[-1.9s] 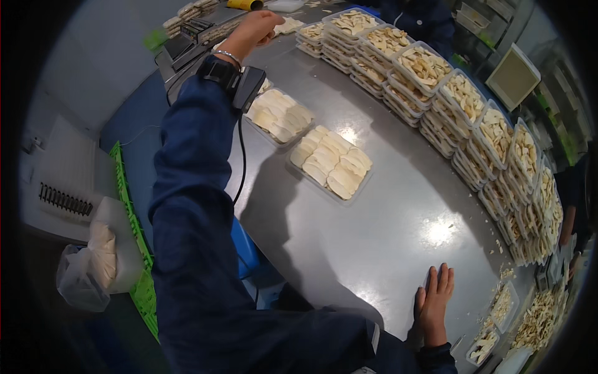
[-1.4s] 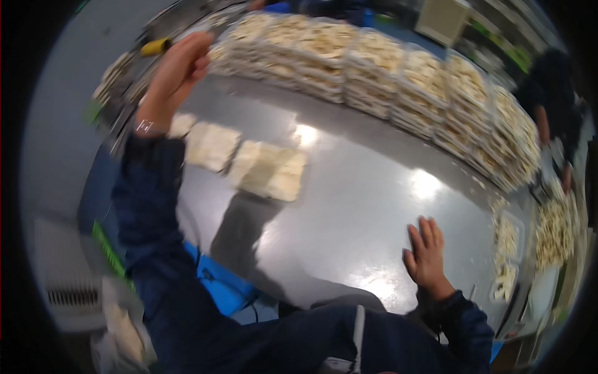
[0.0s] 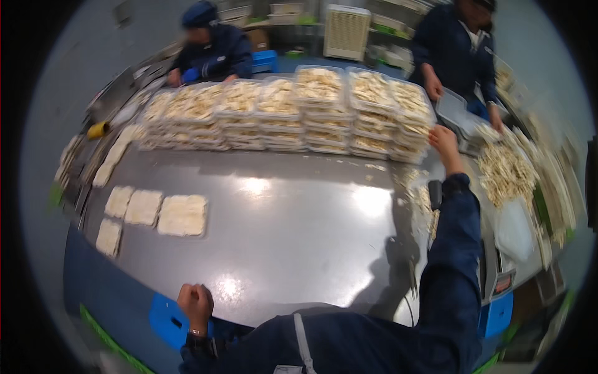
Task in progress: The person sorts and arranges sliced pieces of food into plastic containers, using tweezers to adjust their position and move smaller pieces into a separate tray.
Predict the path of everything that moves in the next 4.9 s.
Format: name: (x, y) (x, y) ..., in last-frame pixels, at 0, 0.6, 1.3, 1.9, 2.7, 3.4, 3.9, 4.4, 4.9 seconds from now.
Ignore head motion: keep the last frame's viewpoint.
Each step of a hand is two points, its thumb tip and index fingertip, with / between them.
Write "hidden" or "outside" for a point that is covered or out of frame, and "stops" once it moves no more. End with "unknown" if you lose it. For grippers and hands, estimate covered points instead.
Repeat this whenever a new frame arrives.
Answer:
clear tray of small mixed slices: (412, 101) (446, 113) (318, 278) (312, 273) (310, 250) (296, 236) (295, 239) (300, 238) (306, 240)
clear tray of large long slices: hidden hidden hidden hidden (317, 291) (399, 232) stops
left hand: (200, 282)/(199, 295) (209, 280)/(207, 290) (278, 254)/(278, 252) (276, 258)/(275, 250) (274, 244)/(276, 233) (258, 239)/(262, 226) (261, 241)/(260, 230) (263, 238)/(262, 226) (276, 243)/(274, 230)
right hand: (437, 126)/(433, 126) (471, 138)/(466, 139) (365, 275)/(356, 271) (391, 244)/(387, 238) (356, 267)/(351, 266) (363, 258)/(361, 251) (345, 266)/(347, 249) (415, 209)/(420, 192) (344, 291)/(341, 279)

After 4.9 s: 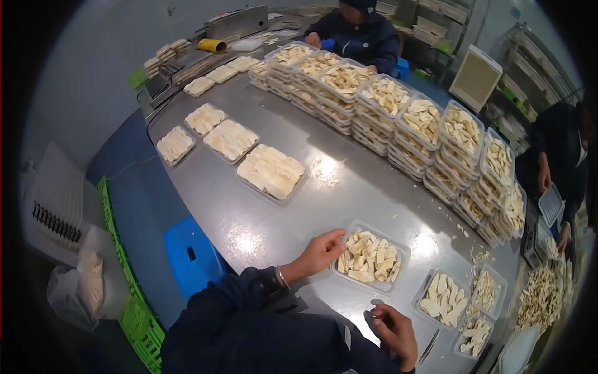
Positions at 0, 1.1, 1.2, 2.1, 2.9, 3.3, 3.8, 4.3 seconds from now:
clear tray of small mixed slices: (370, 257) (373, 278) (375, 282) stops
left hand: (342, 246)/(344, 232) (343, 262)/(346, 251) (344, 266)/(347, 253) (360, 276)/(372, 262) (392, 289)/(401, 281) (392, 296)/(398, 289) (386, 283)/(392, 282) (385, 307)/(389, 305)
right hand: (377, 320)/(380, 308) (406, 293)/(412, 281) (404, 289)/(413, 277) (414, 289)/(417, 281) (416, 283)/(422, 275) (409, 283)/(413, 276) (413, 282)/(416, 276) (419, 281)/(420, 276)

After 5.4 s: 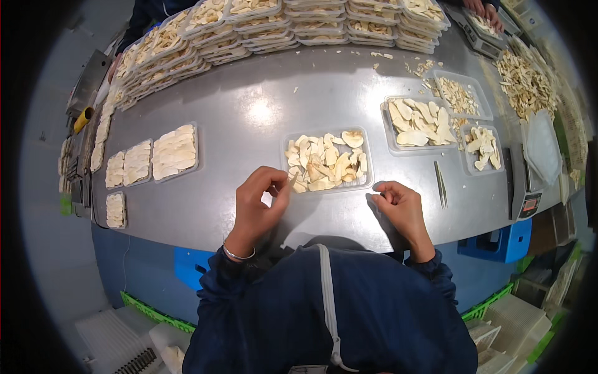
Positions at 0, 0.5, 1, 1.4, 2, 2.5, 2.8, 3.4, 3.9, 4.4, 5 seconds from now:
thin yellowish sliver: (292, 180) (289, 191) (289, 198) (286, 202) (286, 204) (284, 200) (284, 200) (286, 201) (303, 199) (333, 193) hidden
left hand: (286, 186)/(285, 180) (281, 198)/(280, 192) (281, 207)/(280, 202) (280, 210)/(278, 206) (279, 210)/(277, 207) (277, 209)/(275, 204) (276, 209)/(275, 204) (279, 209)/(278, 204) (294, 204)/(294, 201) (326, 198)/(327, 196) (317, 189)/(321, 187)
right hand: (374, 198)/(376, 191) (377, 192)/(378, 191) (381, 191)/(381, 192) (384, 190)/(384, 191) (385, 189)/(384, 191) (411, 177)/(410, 179) (425, 163)/(423, 166) (463, 161)/(462, 160) (517, 215)/(515, 213) (517, 284)/(514, 283) unknown

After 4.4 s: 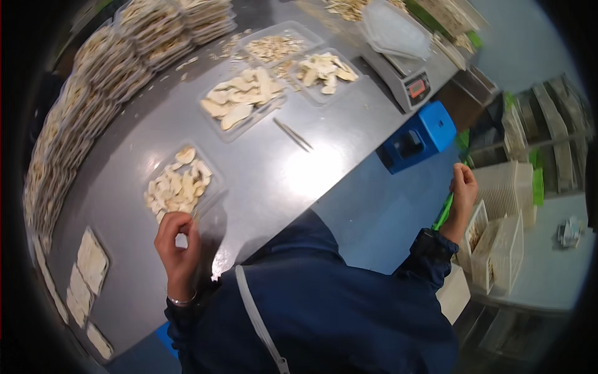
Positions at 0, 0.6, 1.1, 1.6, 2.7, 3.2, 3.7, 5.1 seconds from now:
left hand: (192, 224)/(190, 222) (182, 221)/(181, 218) (168, 238)/(165, 236) (177, 216)/(173, 216) (204, 183)/(202, 180) (208, 182)/(207, 172) (196, 176)/(198, 165) (159, 201)/(156, 193)
right hand: (458, 163)/(454, 164) (503, 60)/(505, 67) outside (431, 209)/(433, 205) (329, 228)/(330, 230) (332, 229)/(334, 230) (328, 224)/(328, 227) (339, 220)/(340, 219)

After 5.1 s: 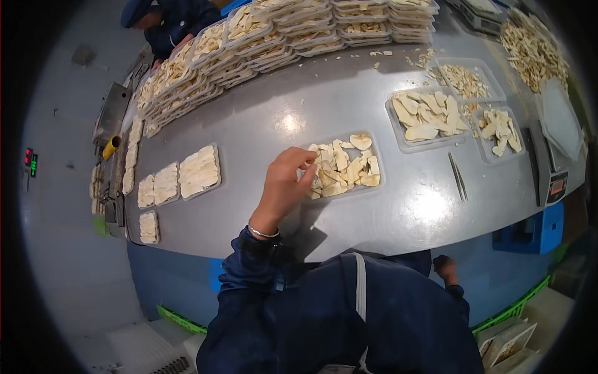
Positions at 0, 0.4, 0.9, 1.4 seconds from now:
left hand: (313, 166)/(315, 157) (312, 171)/(313, 160) (287, 161)/(282, 147) (286, 162)/(276, 176)
right hand: (432, 264)/(434, 264) (432, 249)/(437, 246) (430, 253)/(432, 252) (426, 259)/(427, 256)

